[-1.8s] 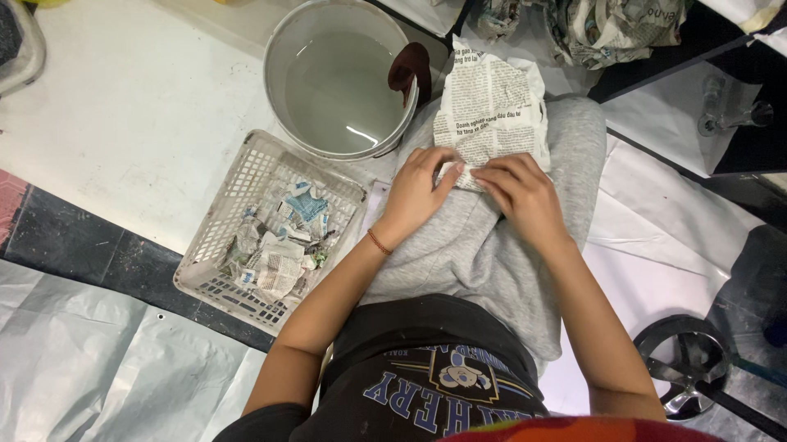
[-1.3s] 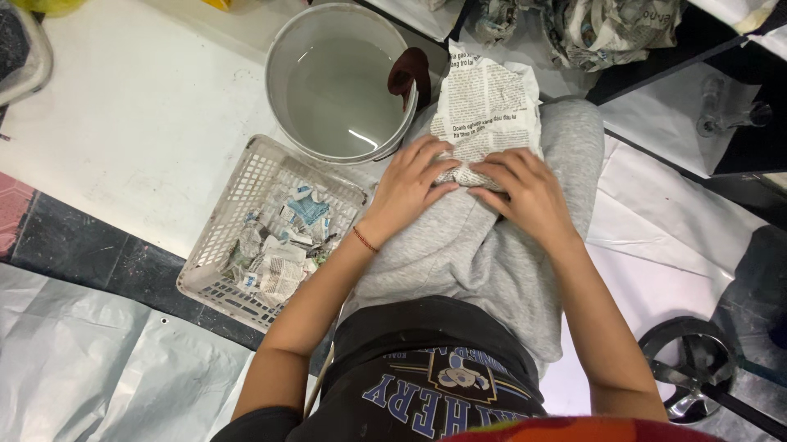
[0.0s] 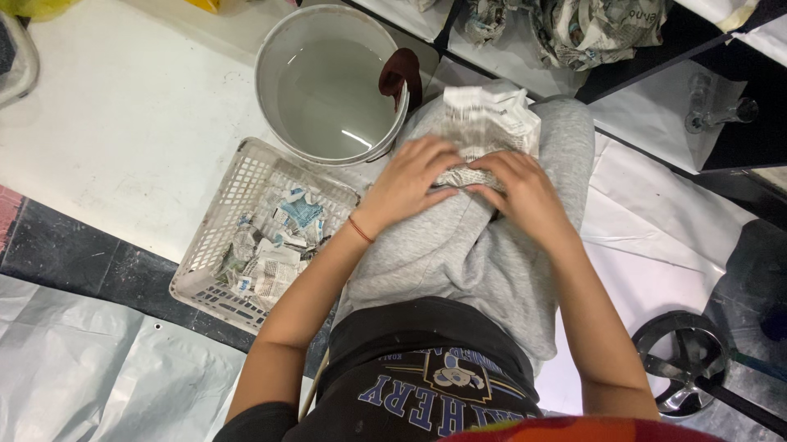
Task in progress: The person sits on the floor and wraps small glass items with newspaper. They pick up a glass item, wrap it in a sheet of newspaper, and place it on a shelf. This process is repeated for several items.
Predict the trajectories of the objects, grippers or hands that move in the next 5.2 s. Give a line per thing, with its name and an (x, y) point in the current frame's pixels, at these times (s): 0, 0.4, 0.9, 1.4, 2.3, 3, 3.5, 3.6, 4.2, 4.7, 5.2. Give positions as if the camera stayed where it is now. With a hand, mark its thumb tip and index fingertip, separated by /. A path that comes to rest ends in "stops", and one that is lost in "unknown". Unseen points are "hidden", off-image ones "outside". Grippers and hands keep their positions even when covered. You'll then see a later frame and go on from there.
black-and-white newspaper sheet: (486, 138) (486, 138) (483, 150) (472, 160) (476, 170) (481, 214) (480, 221) (481, 222) (474, 217) (475, 217) (482, 225)
left hand: (457, 195)/(457, 163) (458, 191)/(459, 161) (460, 192)/(462, 167) (454, 183)/(460, 158) (463, 190)/(464, 151) (484, 233)/(481, 201) (483, 223)/(473, 206) (483, 225)/(473, 206) (487, 208)/(467, 198) (486, 203)/(465, 199) (485, 208)/(471, 206)
right hand: (467, 194)/(472, 167) (468, 190)/(477, 171) (464, 197)/(478, 172) (470, 194)/(479, 167) (473, 162)/(474, 147) (502, 233)/(500, 212) (504, 236)/(501, 218) (504, 239)/(502, 222) (492, 230)/(499, 218) (484, 231)/(493, 225) (480, 226)/(503, 212)

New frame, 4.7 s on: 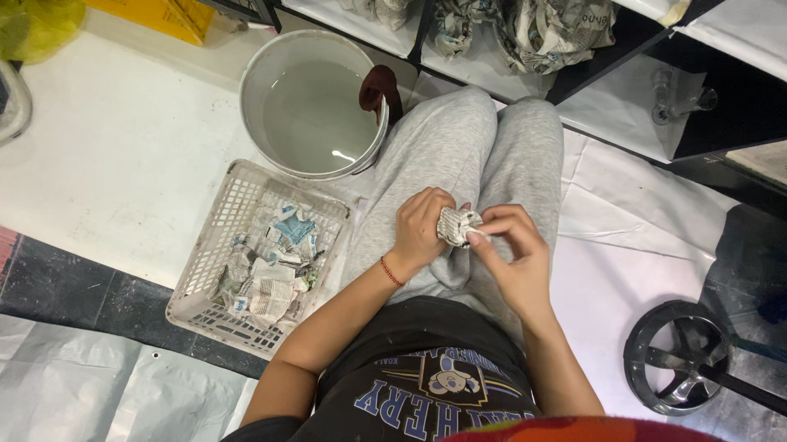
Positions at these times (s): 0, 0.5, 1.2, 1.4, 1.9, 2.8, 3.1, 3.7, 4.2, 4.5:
black-and-white newspaper sheet: (457, 226) (465, 233) (464, 220) (467, 206) outside outside outside outside hidden hidden
left hand: (471, 213)/(450, 210) (471, 218)/(457, 216) (471, 220)/(457, 208) (469, 213)/(459, 194) (480, 42)/outside outside outside outside (308, 241)/(297, 211) (289, 283)/(266, 272)
right hand: (470, 240)/(477, 234) (466, 235)/(487, 220) (460, 241)/(468, 224) (461, 226)/(471, 209) (496, 16)/outside outside outside outside (303, 240)/(297, 212) (262, 268)/(254, 256)

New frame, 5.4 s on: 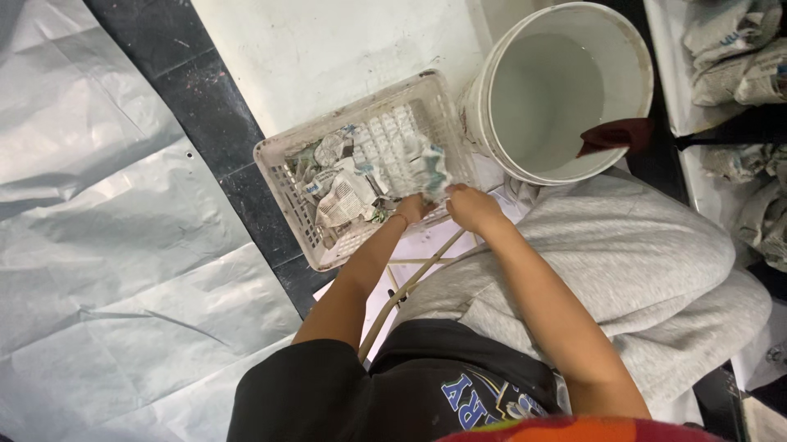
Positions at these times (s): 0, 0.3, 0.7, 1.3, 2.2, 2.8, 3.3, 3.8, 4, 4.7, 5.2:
newspaper sheet with blue band: (429, 172) (446, 168) (540, 285) outside outside outside outside outside outside outside outside
small clear glass vase: outside outside outside outside outside outside outside outside outside (769, 404) outside
left hand: (436, 207)/(427, 203) (432, 181)/(430, 182) (487, 246)/(498, 244) (660, 330)/(651, 314) outside outside outside outside outside (776, 374)/(766, 363) (770, 365)/(781, 344)
right hand: (451, 202)/(447, 192) (469, 202)/(475, 173) (566, 271)/(522, 246) outside outside outside outside outside outside outside/(784, 391) outside

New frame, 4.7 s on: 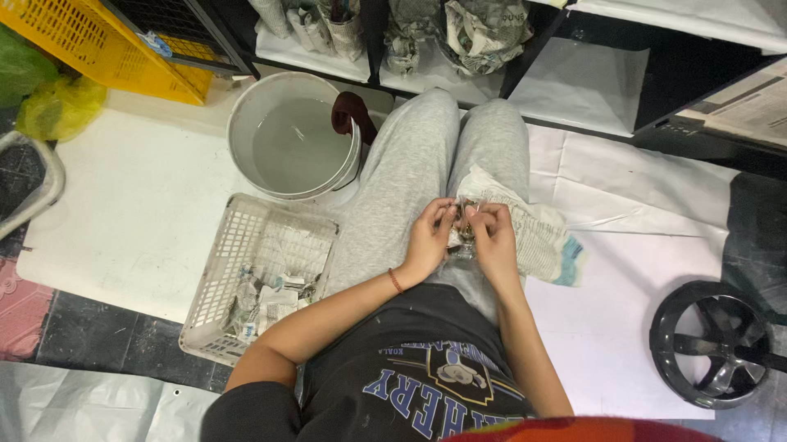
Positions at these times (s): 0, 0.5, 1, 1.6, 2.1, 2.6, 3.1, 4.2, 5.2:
newspaper sheet with blue band: (519, 227) (504, 205) (516, 204) (511, 202) (514, 205) (501, 190) (487, 187) stops
small clear glass vase: (465, 233) (456, 233) (463, 226) (465, 228) (468, 234) (476, 240) (476, 236) (475, 259) hidden
left hand: (454, 212)/(458, 206) (438, 215)/(435, 195) (449, 231)/(448, 216) (455, 242)/(455, 218) (457, 247)/(458, 221) (456, 245)/(464, 214) (463, 246)/(469, 222) (461, 266)/(472, 245) (473, 257)/(489, 240)
right hand: (471, 211)/(478, 210) (472, 214)/(483, 211) (453, 219)/(472, 214) (469, 222)/(476, 214) (463, 262)/(476, 226) (489, 263)/(480, 227) (487, 257)/(509, 235) (484, 266)/(489, 260) (483, 261)/(502, 242)

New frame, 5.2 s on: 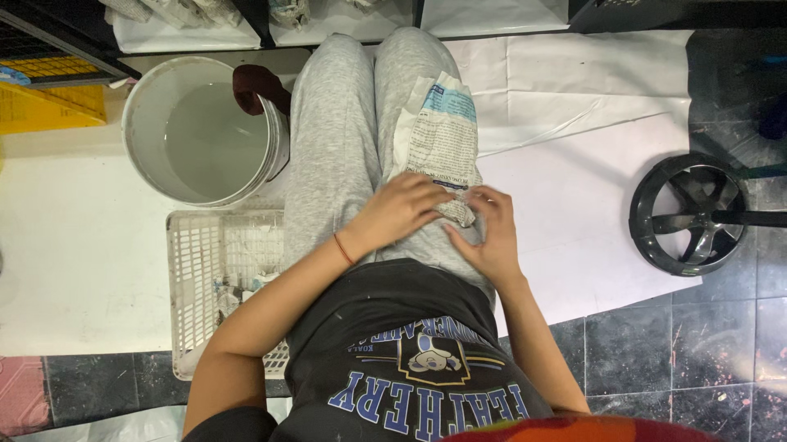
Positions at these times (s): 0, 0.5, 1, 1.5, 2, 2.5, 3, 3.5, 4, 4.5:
newspaper sheet with blue band: (438, 147) (436, 144) (436, 151) (437, 159) (434, 166) (441, 175) (450, 204) (447, 182) (449, 251) (487, 239)
left hand: (440, 219)/(452, 196) (438, 214)/(452, 193) (437, 216)/(446, 192) (438, 202)/(445, 189) (427, 210)/(438, 192) (431, 219)/(439, 193) (433, 201)/(441, 189) (447, 200)/(447, 145) (473, 225)/(488, 204) (461, 275)/(463, 257)
right hand: (450, 222)/(465, 197) (459, 209)/(462, 192) (452, 215)/(460, 194) (449, 218)/(463, 199) (445, 220)/(461, 204) (444, 219)/(456, 204) (446, 216)/(458, 204) (469, 186)/(466, 185) (461, 214)/(450, 199) (511, 182)/(474, 194)

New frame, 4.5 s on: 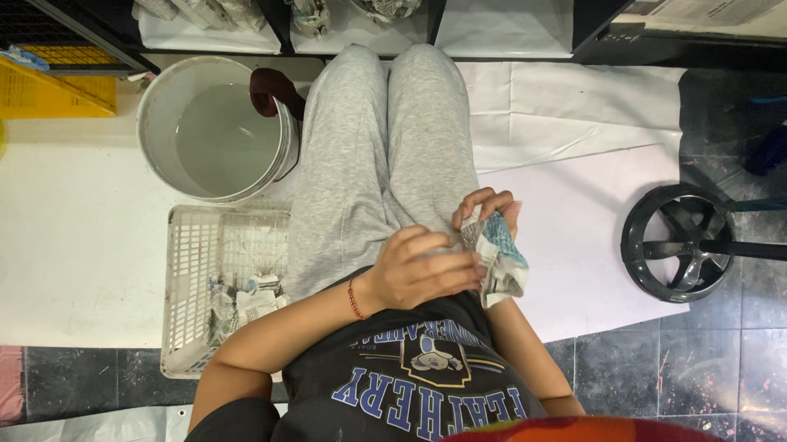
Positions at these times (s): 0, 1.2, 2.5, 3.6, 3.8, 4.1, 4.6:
newspaper sheet with blue band: (496, 254) (492, 226) (449, 240) (363, 79) outside outside outside
left hand: (469, 287)/(474, 269) (463, 263)/(470, 235) (437, 240)/(456, 213) (353, 64)/(363, 49) outside outside outside
right hand: (523, 200)/(487, 210) (544, 203)/(518, 210) (493, 193)/(480, 204) (393, 108)/(398, 72) outside outside outside

